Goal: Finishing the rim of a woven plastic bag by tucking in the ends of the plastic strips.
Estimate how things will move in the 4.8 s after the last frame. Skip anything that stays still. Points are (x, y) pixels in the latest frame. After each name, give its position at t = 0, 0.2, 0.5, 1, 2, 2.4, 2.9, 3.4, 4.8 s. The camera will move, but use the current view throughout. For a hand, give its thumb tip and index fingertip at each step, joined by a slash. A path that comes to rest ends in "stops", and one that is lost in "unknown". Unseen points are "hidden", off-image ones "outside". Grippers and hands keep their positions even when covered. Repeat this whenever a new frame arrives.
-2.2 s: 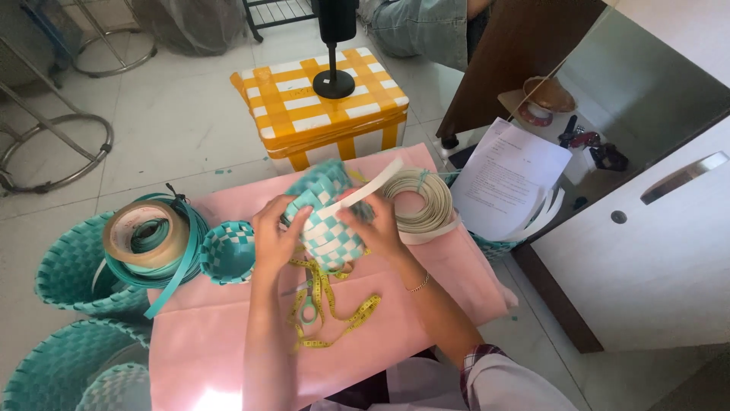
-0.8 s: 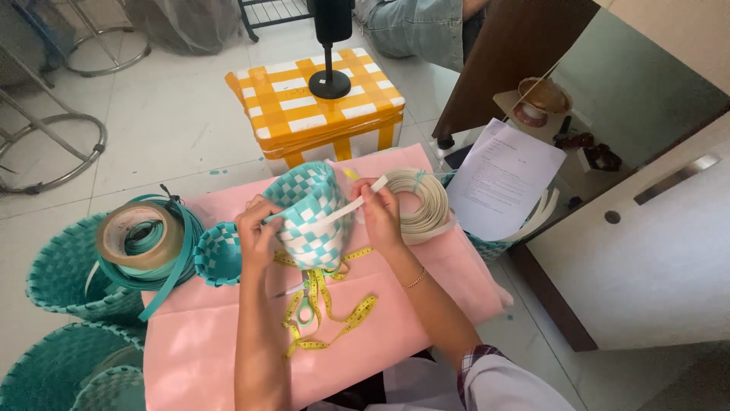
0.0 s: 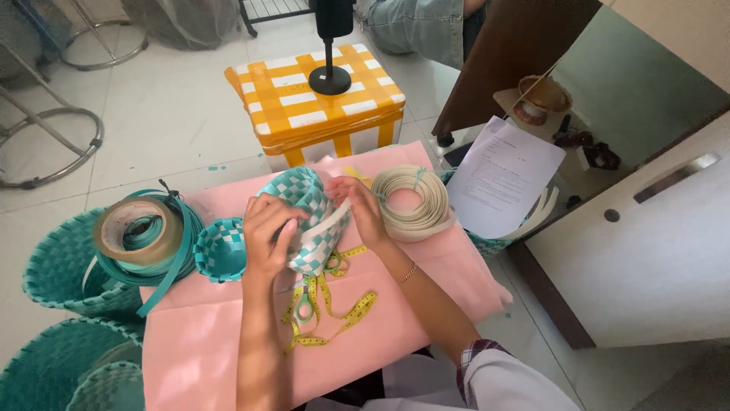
teal and white checkered woven bag: (303, 219) (303, 220) (301, 221) (308, 212) (302, 207) (302, 208) (304, 209) (304, 209) (315, 208)
left hand: (295, 220)/(308, 217) (300, 237)/(306, 219) (323, 221)/(317, 219) (285, 204)/(290, 207) (276, 214)/(272, 228) (280, 215)/(272, 232) (289, 207)/(281, 220) (291, 194)/(284, 215) (297, 195)/(283, 185)
right hand: (353, 186)/(332, 181) (372, 178)/(338, 174) (328, 201)/(330, 174) (310, 241)/(328, 168) (308, 231)/(331, 165) unknown

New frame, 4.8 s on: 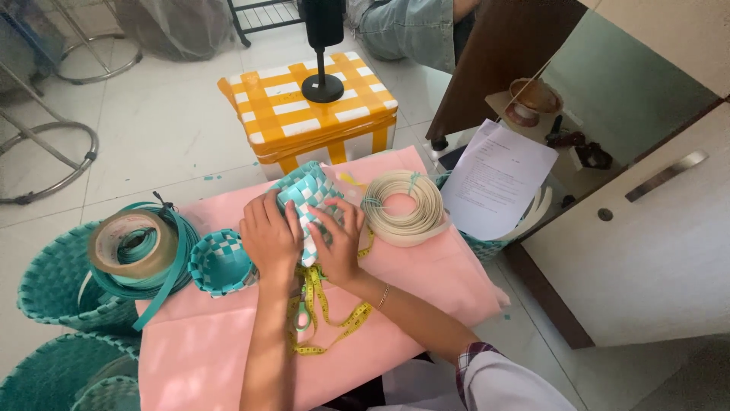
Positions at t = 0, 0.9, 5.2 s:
teal and white checkered woven bag: (308, 212) (309, 210) (332, 222)
left hand: (290, 200)/(276, 191) (293, 200)/(291, 190) (341, 226)/(323, 225)
right hand: (308, 222)/(308, 210) (360, 192)/(358, 195) outside

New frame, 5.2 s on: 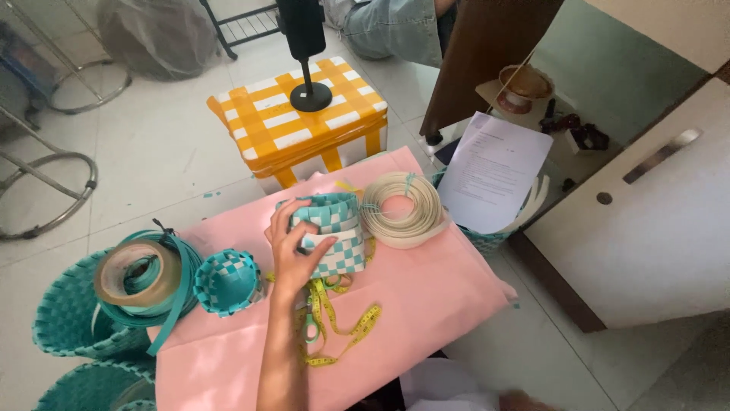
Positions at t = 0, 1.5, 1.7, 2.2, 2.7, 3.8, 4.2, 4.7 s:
left hand: (336, 237)/(318, 238) (327, 228)/(319, 234) (326, 226)/(321, 232) (325, 229)/(323, 239) (332, 228)/(325, 236) (317, 228)/(316, 235) (315, 226)/(314, 236) (324, 225)/(322, 233)
right hand: outside (352, 208)/(337, 202) (351, 210)/(338, 203) stops

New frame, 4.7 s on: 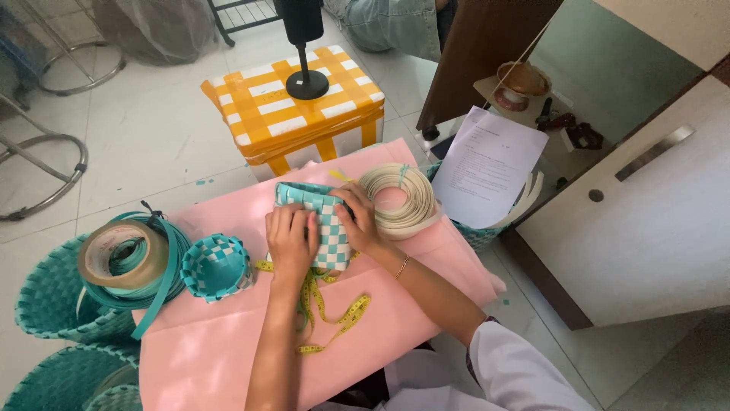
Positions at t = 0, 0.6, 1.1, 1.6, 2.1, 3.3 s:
teal and white checkered woven bag: (314, 226) (312, 227) (313, 227) (309, 223) (309, 221) (285, 205)
left hand: (313, 212)/(310, 221) (298, 211)/(263, 181) (313, 214)/(277, 181) (281, 206)/(255, 182) (293, 207)/(265, 180) (254, 199)/(237, 192)
right hand: (339, 201)/(325, 194) (331, 214)/(321, 191) (346, 209)/(328, 185) (337, 198)/(340, 169) (338, 187)/(345, 162) (329, 206)/(323, 177)

